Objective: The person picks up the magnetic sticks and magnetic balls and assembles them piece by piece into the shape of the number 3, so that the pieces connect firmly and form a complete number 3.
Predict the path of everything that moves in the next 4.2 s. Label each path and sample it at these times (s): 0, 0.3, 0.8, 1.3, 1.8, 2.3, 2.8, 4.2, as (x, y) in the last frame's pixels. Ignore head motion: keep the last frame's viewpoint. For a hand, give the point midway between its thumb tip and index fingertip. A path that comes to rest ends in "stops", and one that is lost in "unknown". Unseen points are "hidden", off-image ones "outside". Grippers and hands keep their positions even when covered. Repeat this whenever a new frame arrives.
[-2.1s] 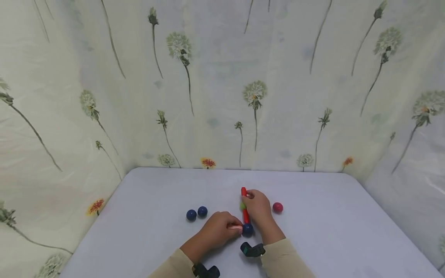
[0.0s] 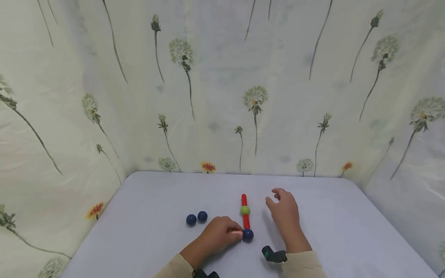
red magnetic ball: hidden hidden (278, 212) (278, 211) (278, 209) (273, 205) (259, 200) (245, 191)
right hand: (277, 192) (282, 201) (282, 207) (282, 209) (281, 205) (278, 202) (265, 197) (253, 188)

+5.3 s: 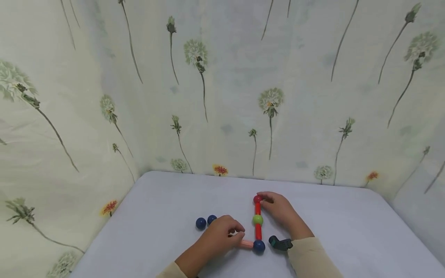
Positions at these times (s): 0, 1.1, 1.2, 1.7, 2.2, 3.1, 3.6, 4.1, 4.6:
yellow-green magnetic stick: hidden (201, 251) (201, 252) (202, 252) (203, 254) (218, 237) (233, 218) (240, 205) (241, 198)
left hand: (252, 231) (213, 247) (211, 248) (210, 248) (210, 250) (227, 235) (241, 217) (245, 204) (245, 197)

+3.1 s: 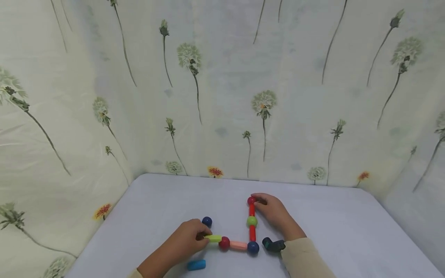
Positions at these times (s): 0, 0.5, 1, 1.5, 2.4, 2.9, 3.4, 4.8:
yellow-green magnetic stick: (212, 239) (227, 219) (234, 206) (235, 199) (240, 201) stops
left hand: (221, 236) (235, 218) (239, 205) (240, 199) (244, 199) (245, 196) (228, 197) (208, 224)

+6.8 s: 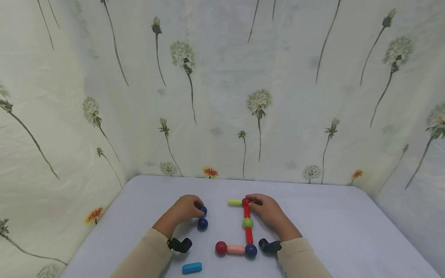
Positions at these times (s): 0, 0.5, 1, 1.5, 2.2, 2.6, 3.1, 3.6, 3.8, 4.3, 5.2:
dark blue magnetic ball: (202, 211) (213, 208) (221, 205) stops
left hand: (213, 209) (223, 206) (230, 203) (233, 201) (232, 200) (232, 200) (232, 200) (220, 199) (213, 211) (209, 251) (201, 269)
right hand: (255, 199) (255, 199) (255, 199) (255, 199) (255, 199) (256, 214) (253, 219) stops

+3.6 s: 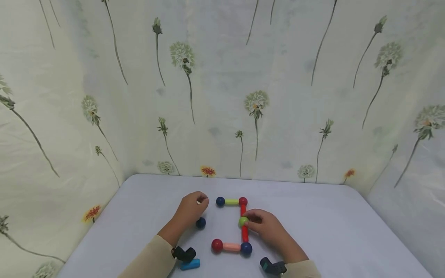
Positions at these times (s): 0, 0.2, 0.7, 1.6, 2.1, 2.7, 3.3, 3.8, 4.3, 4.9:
light blue magnetic stick: (191, 264) (191, 264) (191, 264) (193, 268) (196, 265) (207, 240) (220, 225) (227, 220) (231, 221) (231, 221)
left hand: (218, 197) (211, 209) (207, 248) (199, 265) (202, 262) (213, 239) (226, 225) (234, 220) (238, 220) (238, 220)

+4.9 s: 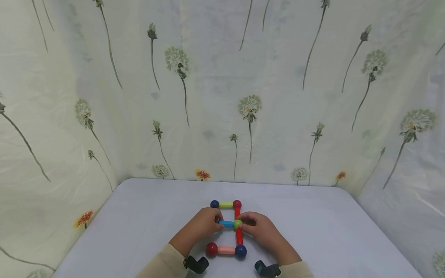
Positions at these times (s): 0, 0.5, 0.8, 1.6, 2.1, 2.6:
left hand: (232, 222) (232, 216) (226, 214) (212, 218) (210, 231) (209, 229)

